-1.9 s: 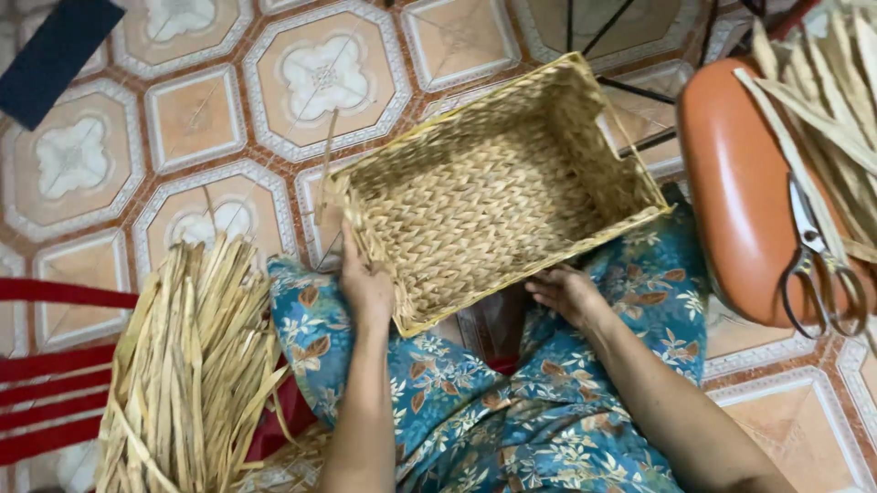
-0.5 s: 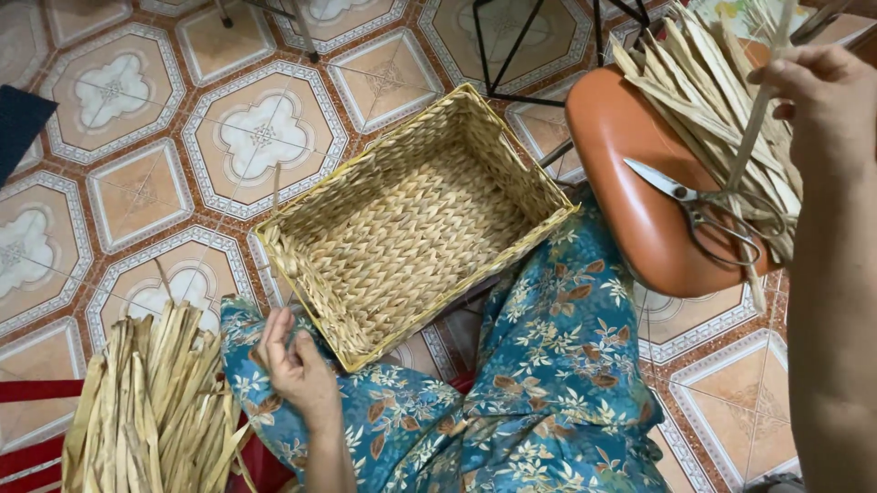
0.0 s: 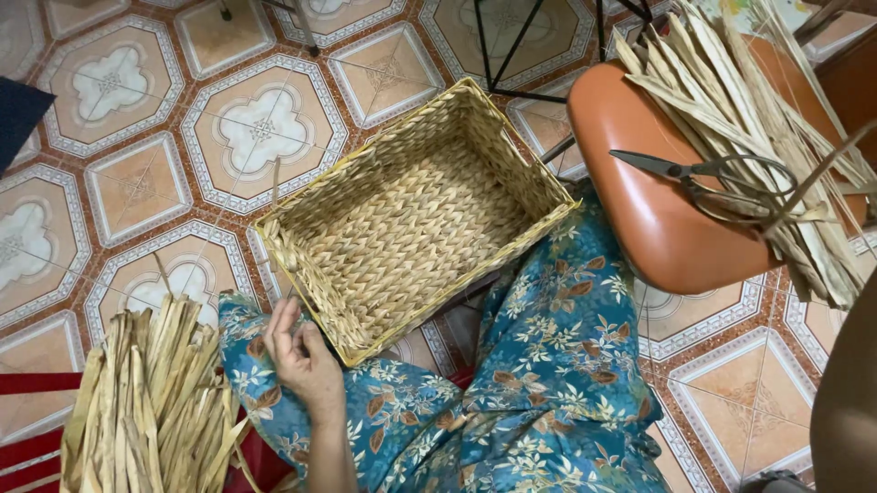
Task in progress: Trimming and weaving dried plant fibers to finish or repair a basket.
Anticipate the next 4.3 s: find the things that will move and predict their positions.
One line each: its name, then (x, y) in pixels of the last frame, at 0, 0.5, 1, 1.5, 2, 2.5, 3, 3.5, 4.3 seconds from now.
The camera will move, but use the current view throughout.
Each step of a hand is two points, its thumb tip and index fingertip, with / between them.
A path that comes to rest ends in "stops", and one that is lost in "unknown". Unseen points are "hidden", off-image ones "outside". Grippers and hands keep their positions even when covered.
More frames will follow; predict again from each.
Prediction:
metal scissors: (682, 173) (682, 173) (682, 173) (725, 182) (638, 242) (470, 357) (475, 352) (547, 293) (551, 296)
single dried fiber strip: (685, 176) (592, 233) (460, 332) (465, 356) (476, 378) (492, 384) (492, 387) (422, 374) (383, 387)
left hand: (308, 323)/(294, 302) (470, 315)/(481, 269) (424, 291)/(435, 279) (437, 316)/(453, 307) (453, 325)/(461, 326) (467, 333)/(474, 333) (466, 334)/(473, 339) (426, 342)/(436, 337) (399, 385)/(404, 371)

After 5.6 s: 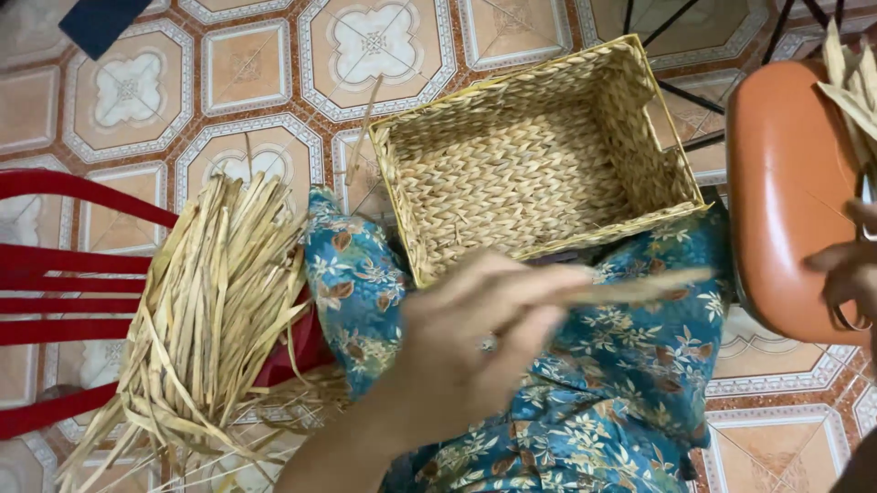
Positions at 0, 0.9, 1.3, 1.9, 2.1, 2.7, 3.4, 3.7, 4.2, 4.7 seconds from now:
rectangular woven basket: (532, 162) (532, 162) (532, 162) (548, 154) (532, 132) (527, 157) (539, 183) (539, 183) (539, 195) (559, 186)
metal scissors: (866, 226) hidden hidden (824, 290) hidden hidden hidden hidden hidden hidden
single dried fiber strip: (589, 293) (568, 319) (642, 340) (680, 312) (638, 132) (615, 118) (683, 279) (741, 416) (671, 373) (671, 368)
left hand: (549, 311)/(564, 279) (483, 319)/(475, 315) (499, 198)/(493, 190) (406, 130)/(407, 122) (385, 185)/(391, 169) (434, 262)/(428, 238) (432, 292)/(429, 268) (461, 303)/(458, 285) (472, 308)/(466, 297) (487, 250)/(494, 245)
right hand: (835, 290)/(820, 240) (778, 317)/(774, 310) (547, 300)/(536, 285) (583, 229)/(592, 234) (633, 149)/(635, 153) (613, 135)/(614, 132) unknown

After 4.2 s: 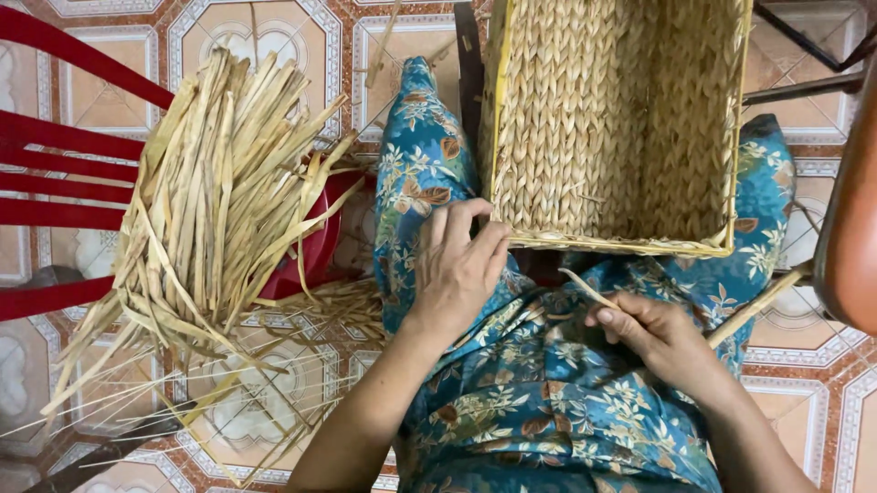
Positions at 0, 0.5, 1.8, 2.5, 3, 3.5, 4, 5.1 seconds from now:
rectangular woven basket: (617, 110) (654, 97) (559, 18) (604, 105) (615, 110) (621, 134) (613, 143) (611, 151)
single dried fiber strip: (719, 336) (707, 327) (738, 270) (773, 284) (733, 307) (782, 404) (692, 372) (660, 357)
left hand: (507, 241)/(502, 227) (541, 174)/(551, 169) outside (528, 212)/(523, 199) (519, 285)/(551, 277) (478, 274)/(476, 259) (508, 278)/(504, 264) (505, 268)/(505, 259)
right hand: (606, 316)/(593, 321) (582, 276)/(583, 272) (594, 176)/(590, 171) (709, 145)/(693, 141) (761, 216)/(729, 226) (862, 335)/(816, 333) (553, 307)/(533, 325) (537, 300)/(510, 297)

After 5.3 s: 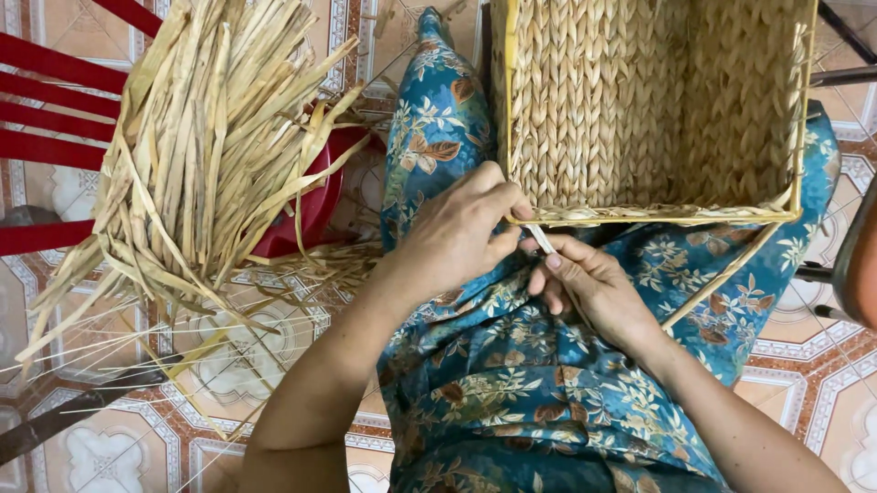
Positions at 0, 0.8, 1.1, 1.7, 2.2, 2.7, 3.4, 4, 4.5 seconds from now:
single dried fiber strip: (674, 319) (673, 314) (666, 308) (578, 301) (580, 304) (585, 308) (587, 307) (583, 296) (543, 268)
left hand: (519, 231)/(517, 213) (529, 228)/(521, 209) (527, 205)/(526, 200) (519, 213)/(510, 205) (492, 212)/(499, 202) (500, 213)/(503, 198) (503, 212)/(506, 195) (496, 211)/(491, 209) (478, 203)/(479, 205)
right hand: (552, 257)/(525, 246) (553, 248)/(530, 241) (547, 242)/(519, 234) (575, 233)/(580, 214) (525, 203)/(532, 202) (522, 208)/(528, 203) (521, 208)/(523, 206) (558, 193)/(557, 186) (536, 279)/(549, 270)

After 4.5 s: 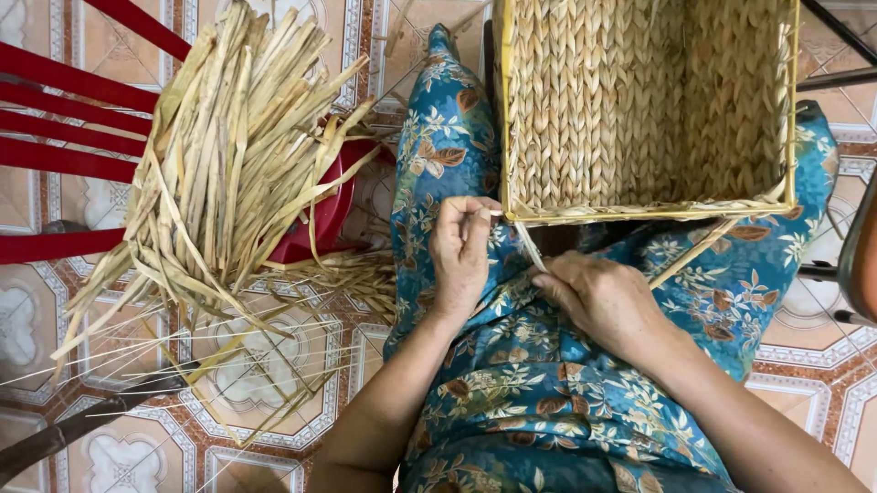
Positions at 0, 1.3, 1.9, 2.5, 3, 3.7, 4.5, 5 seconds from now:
rectangular woven basket: (650, 82) (653, 86) (649, 85) (656, 82) (631, 58) (632, 87) (645, 93) (648, 96)
single dried fiber strip: (548, 271) (600, 377) (611, 343) (582, 383) (595, 21) (602, 78) (530, 140) (533, 139)
left hand: (483, 210)/(484, 212) (520, 229)/(518, 215) (479, 213)/(489, 215) (525, 222)/(523, 215) (526, 215)/(515, 213) (516, 218)/(511, 209) (516, 220)/(506, 214) (517, 224)/(509, 217)
right hand: (542, 281)/(555, 273) (574, 362)/(546, 359) (633, 374)/(609, 357) (602, 412)/(553, 382) outside (626, 27)/(608, 47) (540, 124)/(530, 142) (543, 123)/(533, 143)

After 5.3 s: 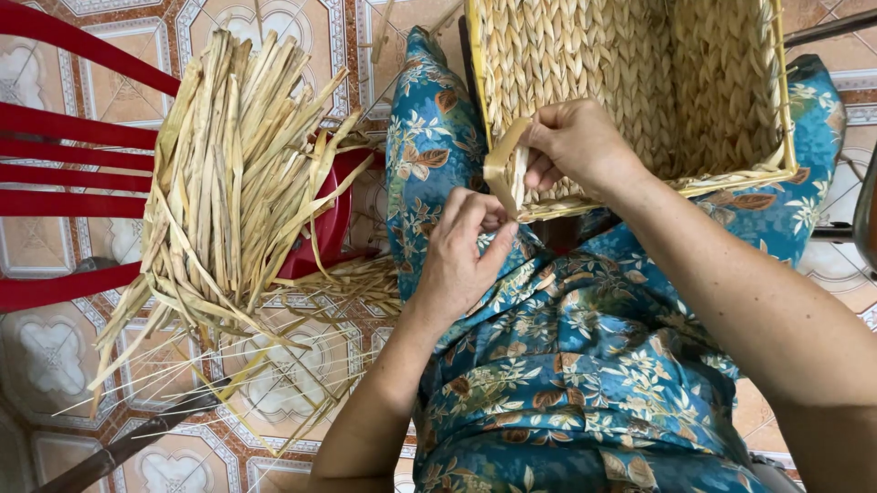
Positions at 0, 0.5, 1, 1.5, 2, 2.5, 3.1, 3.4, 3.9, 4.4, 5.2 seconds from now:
single dried fiber strip: (513, 137) (525, 131) (509, 148) (511, 161) (510, 200) (538, 295) (593, 340) (593, 347) (608, 93) (581, 90) (544, 126)
left hand: (515, 226)/(503, 214) (521, 218)/(507, 201) (512, 220)/(507, 211) (513, 215)/(514, 205) (513, 217)/(508, 208) (514, 216)/(503, 207) (511, 223)/(515, 204) (515, 228)/(523, 209) (526, 232)/(517, 214) (532, 226)/(522, 204) (534, 225)/(525, 209)
right hand: (526, 130)/(519, 147) (541, 116)/(534, 135) (526, 134)/(523, 149) (541, 226)/(546, 212) (556, 314)/(559, 305) (535, 295)/(511, 276) (664, 460)/(635, 426) outside/(652, 480) (805, 3)/outside outside/(632, 8) (557, 106)/(547, 127)

